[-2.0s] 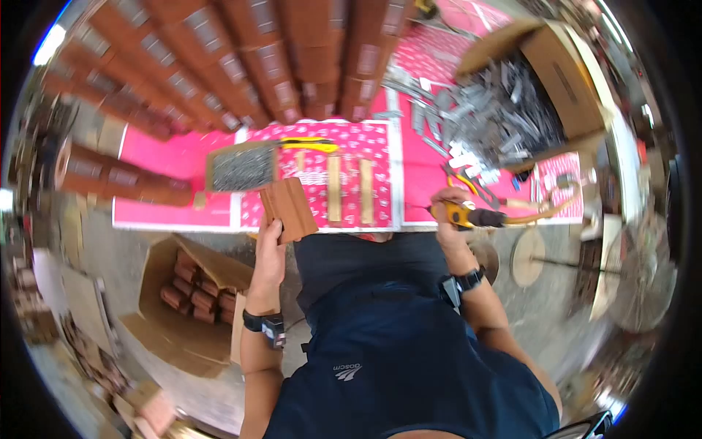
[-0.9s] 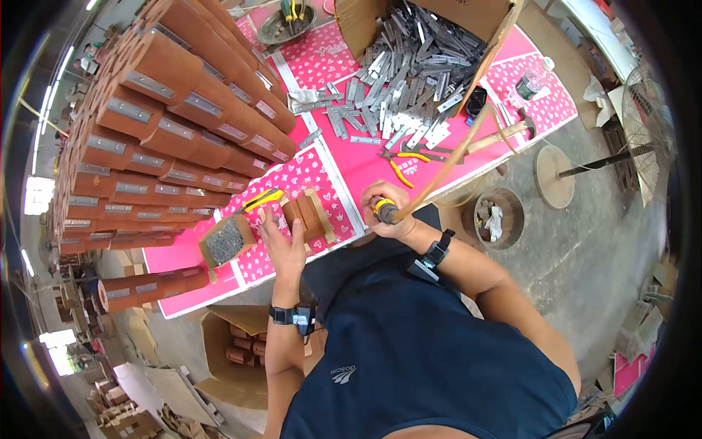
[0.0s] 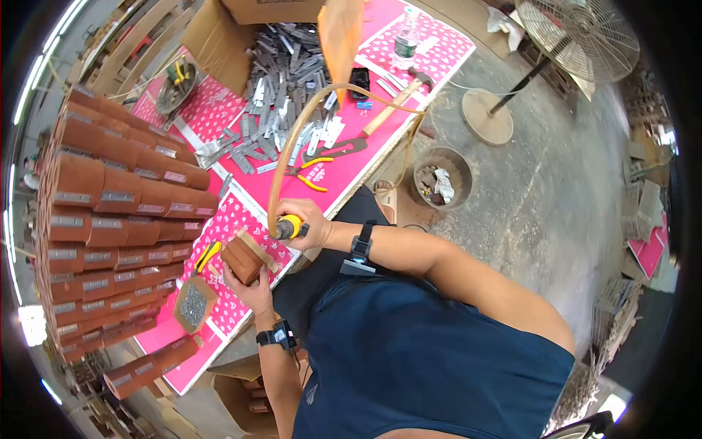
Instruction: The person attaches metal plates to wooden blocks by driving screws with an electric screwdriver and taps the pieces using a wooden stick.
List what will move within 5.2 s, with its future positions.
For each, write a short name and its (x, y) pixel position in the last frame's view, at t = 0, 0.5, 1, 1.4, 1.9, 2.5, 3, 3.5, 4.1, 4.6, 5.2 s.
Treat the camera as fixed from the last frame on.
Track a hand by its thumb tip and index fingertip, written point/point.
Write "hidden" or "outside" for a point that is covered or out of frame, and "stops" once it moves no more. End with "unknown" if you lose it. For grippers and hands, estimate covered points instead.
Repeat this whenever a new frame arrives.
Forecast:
curved brown wooden block: (242, 260) (242, 260) (241, 262) (241, 262) (240, 262) (225, 262) (225, 262) (225, 262) (225, 262) (225, 262) (237, 262)
yellow and black power screwdriver: (288, 227) (280, 236) (281, 224) (272, 230) (280, 213) (297, 219) (305, 228) (312, 216) (285, 241) (282, 225) (298, 193)
flat silver metal plate: (267, 168) (267, 168) (267, 168) (267, 168) (267, 168) (274, 165) (259, 192) (224, 250) (233, 253) (239, 263) (237, 261)
left hand: (263, 264)/(223, 259) (263, 263)/(226, 258) (263, 266)/(224, 262) (262, 267)/(223, 262) (262, 267)/(223, 263) (273, 173)/(269, 158) (259, 199)/(252, 189) (221, 248)/(207, 236) (229, 252)/(221, 239) (233, 257)/(219, 245) (256, 275)/(222, 246)
right hand: (280, 237)/(277, 217) (277, 243)/(273, 222) (272, 236)/(269, 216) (267, 240)/(263, 220) (267, 223)/(268, 212) (282, 227)/(279, 215) (288, 237)/(284, 220) (282, 221)/(279, 213) (274, 250)/(265, 233) (266, 233)/(261, 222) (279, 211)/(272, 200)

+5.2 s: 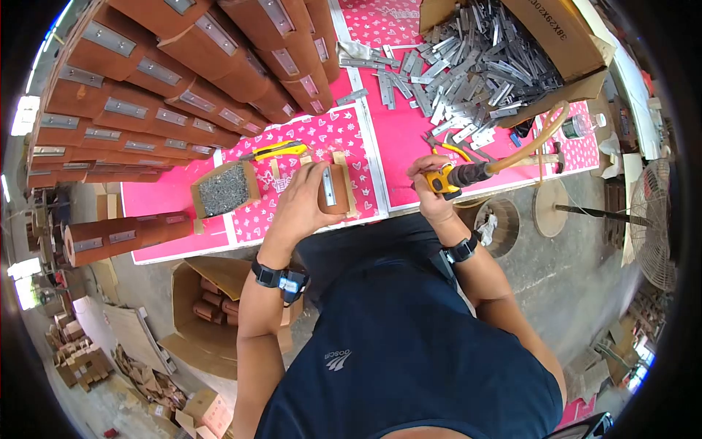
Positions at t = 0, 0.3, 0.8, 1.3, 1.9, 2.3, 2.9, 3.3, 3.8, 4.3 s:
curved brown wooden block: (332, 189) (326, 189) (326, 189) (326, 189) (326, 189) (326, 189) (326, 189) (326, 189) (324, 201) (323, 204)
yellow and black power screwdriver: (452, 178) (459, 171) (447, 181) (441, 172) (428, 162) (430, 163) (410, 171) (377, 172) (349, 158) (345, 168)
left hand: (341, 213)/(325, 160) (320, 198)/(293, 158) (238, 187)/(233, 184) (266, 196)/(268, 187) (339, 218)/(340, 207) (340, 218)/(341, 209) (340, 219)/(339, 211) (331, 201)/(329, 191) (342, 206)/(319, 178) (344, 206)/(310, 173)
right hand: (416, 174)/(423, 162) (420, 168)/(427, 156) (415, 174)/(422, 162) (409, 171)/(412, 159) (374, 180)/(375, 161) (374, 178)/(376, 156) (354, 188)/(357, 165) (331, 186)/(327, 168) (313, 180)/(309, 162) (310, 190)/(309, 179)

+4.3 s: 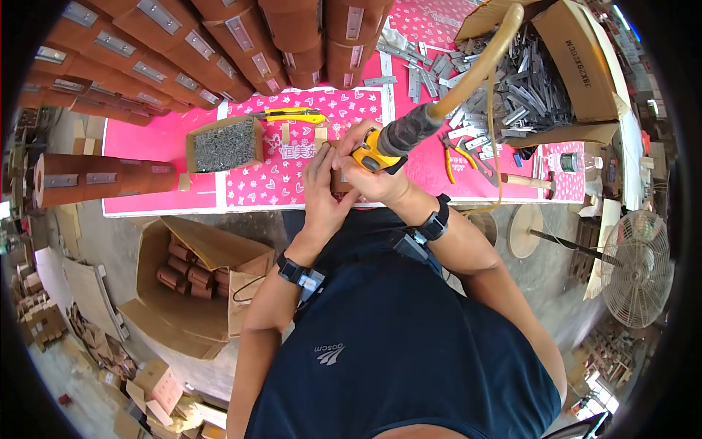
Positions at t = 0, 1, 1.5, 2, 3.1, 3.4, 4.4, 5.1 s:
curved brown wooden block: (341, 179) (358, 167) (358, 167) (358, 167) (358, 167) (358, 167) (344, 165) (345, 165)
yellow and black power screwdriver: (387, 145) (457, 166) (447, 168) (490, 149) (456, 147) (422, 130) (398, 115) (391, 137)
left hand: (357, 186)/(334, 144) (243, 140)/(238, 139) (226, 136)/(227, 134) (342, 179)/(341, 161) (356, 184)/(357, 175) (348, 158)/(348, 148) (348, 156)/(339, 135) (358, 164)/(340, 130)
right hand: (342, 159)/(347, 147) (424, 162)/(428, 156) (417, 165)/(423, 159) (447, 150)/(452, 130) (405, 157)/(410, 136) (376, 136)/(382, 119) (351, 123)/(355, 107) (349, 143)/(353, 125)

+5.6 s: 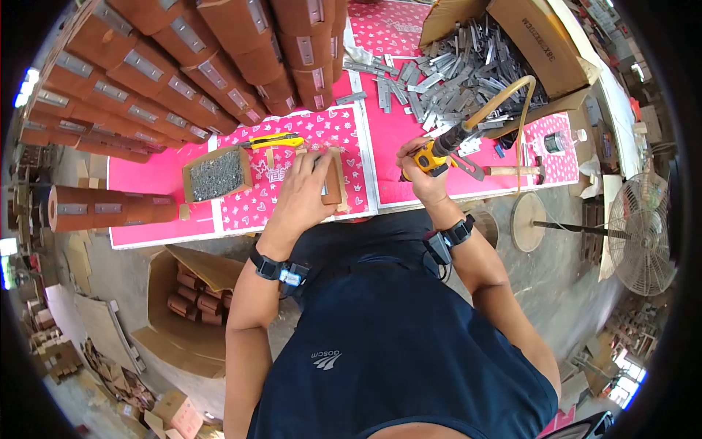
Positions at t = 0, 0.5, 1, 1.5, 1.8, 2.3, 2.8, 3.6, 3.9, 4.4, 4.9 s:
yellow and black power screwdriver: (438, 153) (438, 159) (433, 171) (433, 169) (427, 165) (420, 178) (432, 174) (433, 161) (431, 158) (426, 158) (421, 159)
flat silver metal plate: (351, 98) (351, 98) (351, 98) (351, 98) (352, 111) (355, 139) (313, 162) (323, 182) (320, 180) stops
left hand: (337, 205)/(332, 148) (323, 212)/(308, 155) (319, 212)/(306, 152) (345, 170)/(330, 115) (371, 103)/(374, 87) (359, 141)/(366, 119) (317, 158)/(316, 134) (336, 215)/(325, 155) (330, 206)/(319, 154) (225, 172)/(220, 169) (224, 177)/(220, 177)
right hand: (405, 156)/(407, 145) (410, 160)/(414, 148) (406, 170)/(412, 160) (409, 167)/(417, 156) (408, 167)/(415, 159) (401, 178)/(411, 163) (407, 170)/(415, 161) (408, 160)/(415, 153) (401, 159)/(406, 153) (397, 158)/(403, 152) (395, 163)/(397, 154)

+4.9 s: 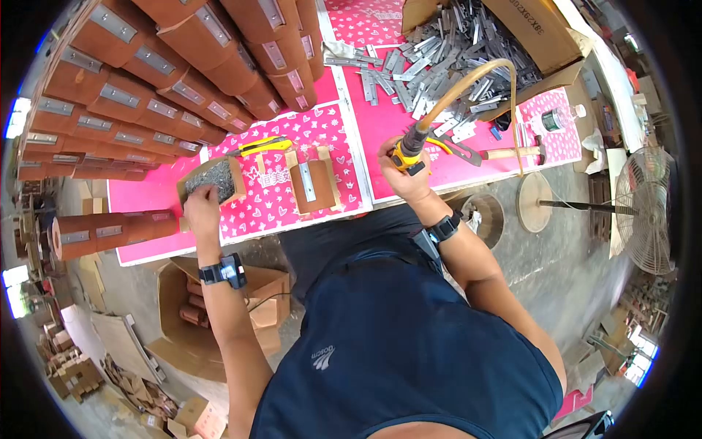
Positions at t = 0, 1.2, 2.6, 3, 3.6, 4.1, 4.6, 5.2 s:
yellow and black power screwdriver: (409, 151) (358, 137) (343, 144) (323, 151) (304, 148) stops
left hand: (217, 188)/(213, 187) (313, 204)/(313, 199) (311, 199)/(306, 197) (309, 195)/(303, 191) (313, 191)/(304, 184) (308, 192)/(302, 185) (306, 192)/(301, 186) (307, 195)/(296, 180)
right hand: (383, 157)/(384, 148) (318, 164)/(310, 147) (303, 165)/(298, 149) (285, 177)/(282, 158) (277, 177)/(269, 162) stops

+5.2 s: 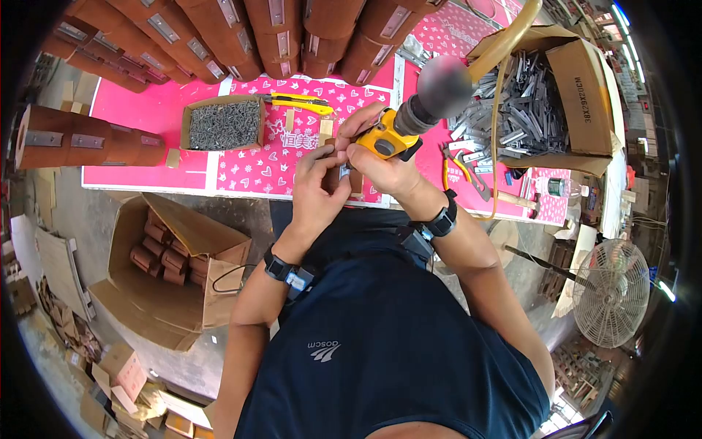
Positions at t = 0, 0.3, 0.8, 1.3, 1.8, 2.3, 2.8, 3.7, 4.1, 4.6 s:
yellow and black power screwdriver: (395, 132) (399, 134) (397, 130) (394, 132) (388, 133) (384, 132) (378, 126) (383, 133) (389, 130) (396, 127)
left hand: (343, 174)/(339, 154) (343, 171)/(340, 159) (343, 175)/(337, 156) (343, 168)/(339, 158) (346, 174)/(337, 151) (363, 188)/(324, 140) (363, 187)/(324, 140) (353, 193)/(348, 139) (354, 191)/(349, 137) (344, 180)/(344, 146)
right hand: (352, 148)/(350, 127) (353, 148)/(351, 127) (351, 144)/(350, 122) (349, 147)/(347, 126) (344, 148)/(343, 129) (340, 145)/(340, 130) (334, 143)/(336, 126) (341, 149)/(339, 131) (348, 147)/(346, 127) (357, 143)/(354, 121)

